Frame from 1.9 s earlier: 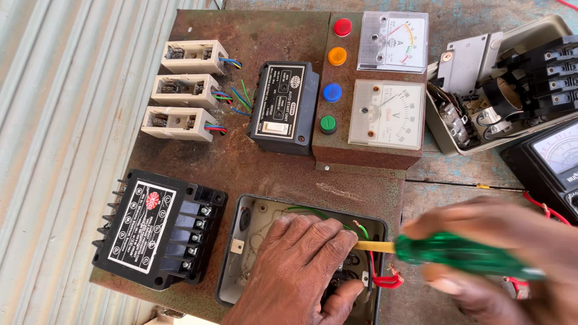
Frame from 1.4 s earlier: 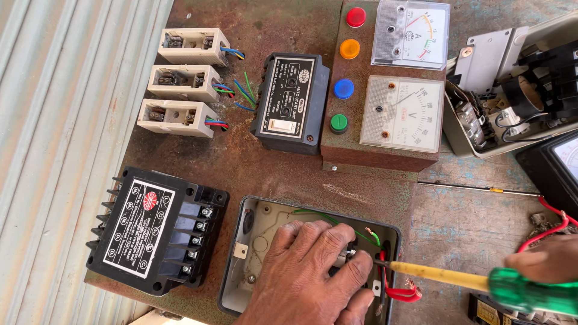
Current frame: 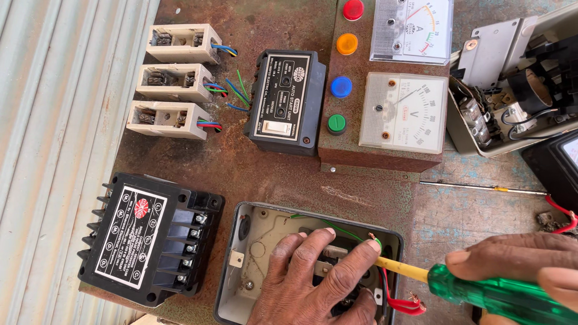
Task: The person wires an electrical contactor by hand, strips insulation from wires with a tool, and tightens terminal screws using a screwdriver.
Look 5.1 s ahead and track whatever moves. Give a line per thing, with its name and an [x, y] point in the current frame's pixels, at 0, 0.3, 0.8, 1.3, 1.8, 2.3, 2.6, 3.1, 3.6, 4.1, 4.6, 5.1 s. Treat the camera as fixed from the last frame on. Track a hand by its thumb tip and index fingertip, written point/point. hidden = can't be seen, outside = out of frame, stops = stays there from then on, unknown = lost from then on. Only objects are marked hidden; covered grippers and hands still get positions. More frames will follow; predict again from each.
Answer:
green-handled screwdriver with yellow shaft: [456, 283] [445, 285] [433, 289] [447, 286] [436, 293] [434, 302] [439, 287] [440, 277] [437, 279] [445, 283] [439, 280] [442, 292]
left hand: [365, 309]/[371, 296] [367, 312]/[377, 290] [373, 320]/[364, 306] outside/[365, 305] outside/[367, 272] [379, 290]/[385, 269] [365, 280]/[385, 254] [374, 282]/[384, 258] [375, 273]/[380, 252] [381, 276]/[382, 258] [382, 276]/[385, 250] [376, 275]/[388, 257]
right hand: [480, 245]/[474, 255] [503, 264]/[462, 254] [415, 302]/[480, 279] [422, 282]/[474, 266] [423, 301]/[439, 252] [417, 308]/[434, 255] [422, 303]/[418, 240] [419, 291]/[416, 228] [423, 302]/[408, 236] [441, 309]/[425, 235] [425, 316]/[420, 228] [428, 312]/[446, 242]

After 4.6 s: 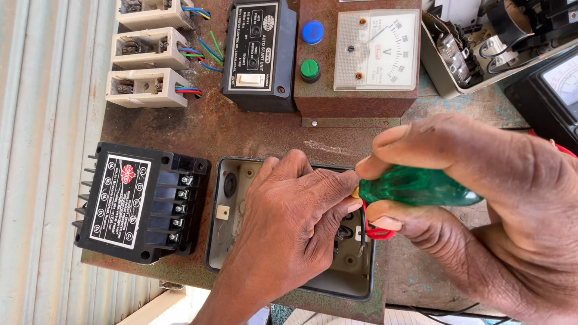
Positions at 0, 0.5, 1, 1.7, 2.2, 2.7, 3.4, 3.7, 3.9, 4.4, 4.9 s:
green-handled screwdriver with yellow shaft: [402, 186] [400, 190] [403, 198] [410, 201] [413, 206] [406, 205] [408, 230] [413, 290] outside [439, 305] [388, 276]
left hand: [358, 205]/[359, 179] [352, 206]/[362, 186] [346, 214]/[358, 186] [357, 220]/[364, 194] [362, 218]/[368, 196] [359, 214]/[360, 198] [373, 220]/[366, 203] [363, 223]/[369, 196] [356, 226]/[365, 223] [368, 229]/[369, 213] [358, 223]/[361, 219]
right hand: [390, 223]/[383, 138] [390, 214]/[402, 139] [387, 223]/[394, 159] [384, 224]/[404, 157] [370, 220]/[416, 146] [395, 230]/[395, 161] [382, 241]/[413, 180] [411, 319]/[397, 233] unknown

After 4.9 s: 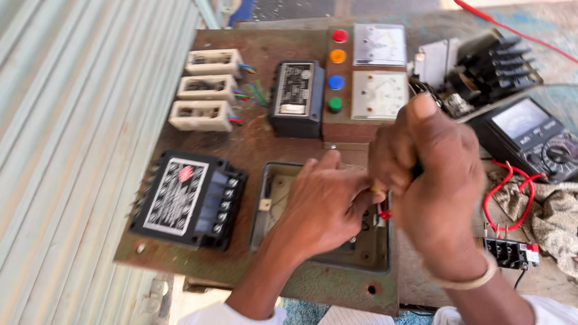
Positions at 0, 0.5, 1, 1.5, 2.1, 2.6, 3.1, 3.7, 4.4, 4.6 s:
green-handled screwdriver with yellow shaft: [414, 170] [426, 176] [306, 202] [295, 213] [285, 221] [280, 218] [288, 217] [288, 218] [301, 214] [284, 237]
left hand: [372, 197]/[373, 195] [315, 199]/[320, 181] [314, 222]/[316, 204] [309, 220]/[321, 202] [311, 221]/[321, 205] [320, 225]/[319, 207] [315, 225]/[318, 213] [313, 223]/[317, 204] [316, 226]/[323, 206] [315, 228]/[324, 208]
right hand: [433, 105]/[418, 168] [460, 74]/[431, 136] [306, 149]/[310, 198] [306, 159]/[295, 198] [284, 175]/[284, 196] [278, 236]/[255, 184] [283, 239]/[277, 180] [285, 232]/[267, 180] [294, 233]/[280, 181] [290, 251]/[255, 209]

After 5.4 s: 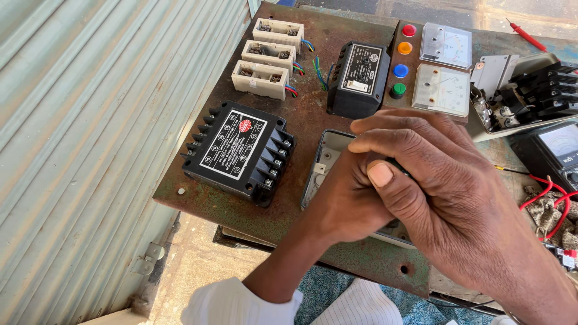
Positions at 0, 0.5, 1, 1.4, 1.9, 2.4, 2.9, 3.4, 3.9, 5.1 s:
green-handled screwdriver with yellow shaft: [396, 165] [392, 172] [392, 173] [401, 171] [395, 182] outside [562, 251] [464, 237] [430, 259] [443, 256]
left hand: [424, 190]/[417, 180] [421, 187]/[405, 191] [431, 190]/[409, 190] [421, 192]/[407, 203] [420, 203]/[415, 195] [377, 232]/[372, 160] [381, 234]/[390, 156] [330, 174]/[317, 123] [292, 162]/[272, 114] [292, 165]/[274, 123]
right hand: [370, 173]/[359, 147] [368, 181]/[354, 151] [372, 185]/[358, 151] [375, 176]/[360, 147] [371, 192]/[356, 161] [438, 185]/[428, 175] outside/[550, 220] [435, 238]/[436, 219] [394, 253]/[420, 227] [416, 245]/[437, 232]

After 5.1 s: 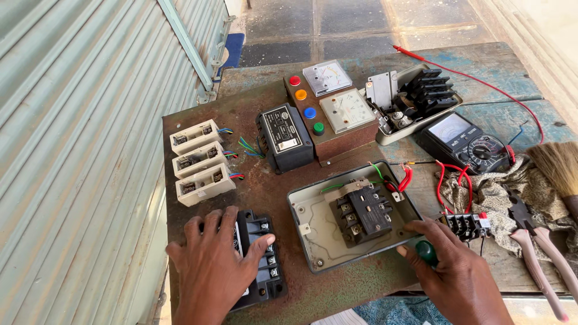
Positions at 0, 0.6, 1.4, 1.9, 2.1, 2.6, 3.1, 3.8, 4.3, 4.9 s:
green-handled screwdriver with yellow shaft: [426, 253] [504, 243] outside [496, 283] [503, 283] [427, 295] [446, 285] [436, 287] [425, 294] [403, 280]
black overload relay with red button: [465, 226] [465, 226] [509, 211] [413, 232] [429, 228] [349, 234] [335, 221] [345, 229] [319, 210] [316, 208]
left hand: [268, 241]/[232, 207] [339, 234]/[322, 183] [360, 247]/[352, 212] [341, 267]/[335, 243] [320, 262]/[307, 236] [353, 259]/[335, 223] [360, 260]/[331, 204] [361, 269]/[347, 210] [340, 266]/[322, 206] [337, 258]/[318, 207]
right hand: [402, 254]/[411, 233] [469, 247]/[492, 212] [498, 223]/[524, 217] [440, 262]/[470, 253] [449, 260]/[481, 265] [387, 276]/[415, 285] [397, 276]/[407, 258] [409, 284]/[410, 249] [380, 283]/[394, 263] [371, 271]/[388, 230]

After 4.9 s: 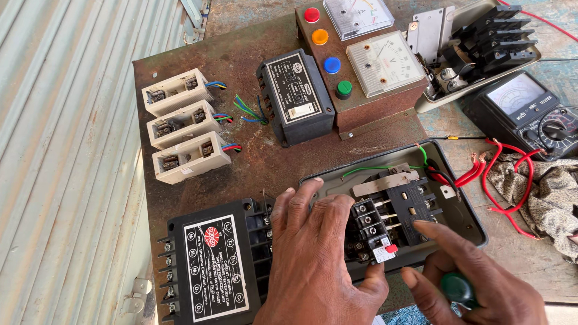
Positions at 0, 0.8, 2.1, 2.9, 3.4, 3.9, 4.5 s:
green-handled screwdriver with yellow shaft: [458, 290] [421, 298] [400, 316] [408, 312] [432, 310] [504, 302] [548, 293]
black overload relay with red button: [372, 231] [369, 230] [362, 237] [364, 237] stops
left hand: [374, 267]/[349, 202] [375, 270]/[348, 190] [360, 271]/[346, 197] [364, 270]/[351, 199] [372, 269]/[353, 194] [375, 269]/[351, 198] [362, 268]/[348, 200]
right hand: [412, 276]/[436, 225] [398, 290]/[397, 234] [390, 306]/[386, 247] [391, 304]/[387, 239] [394, 300]/[396, 246] [572, 264]/outside outside

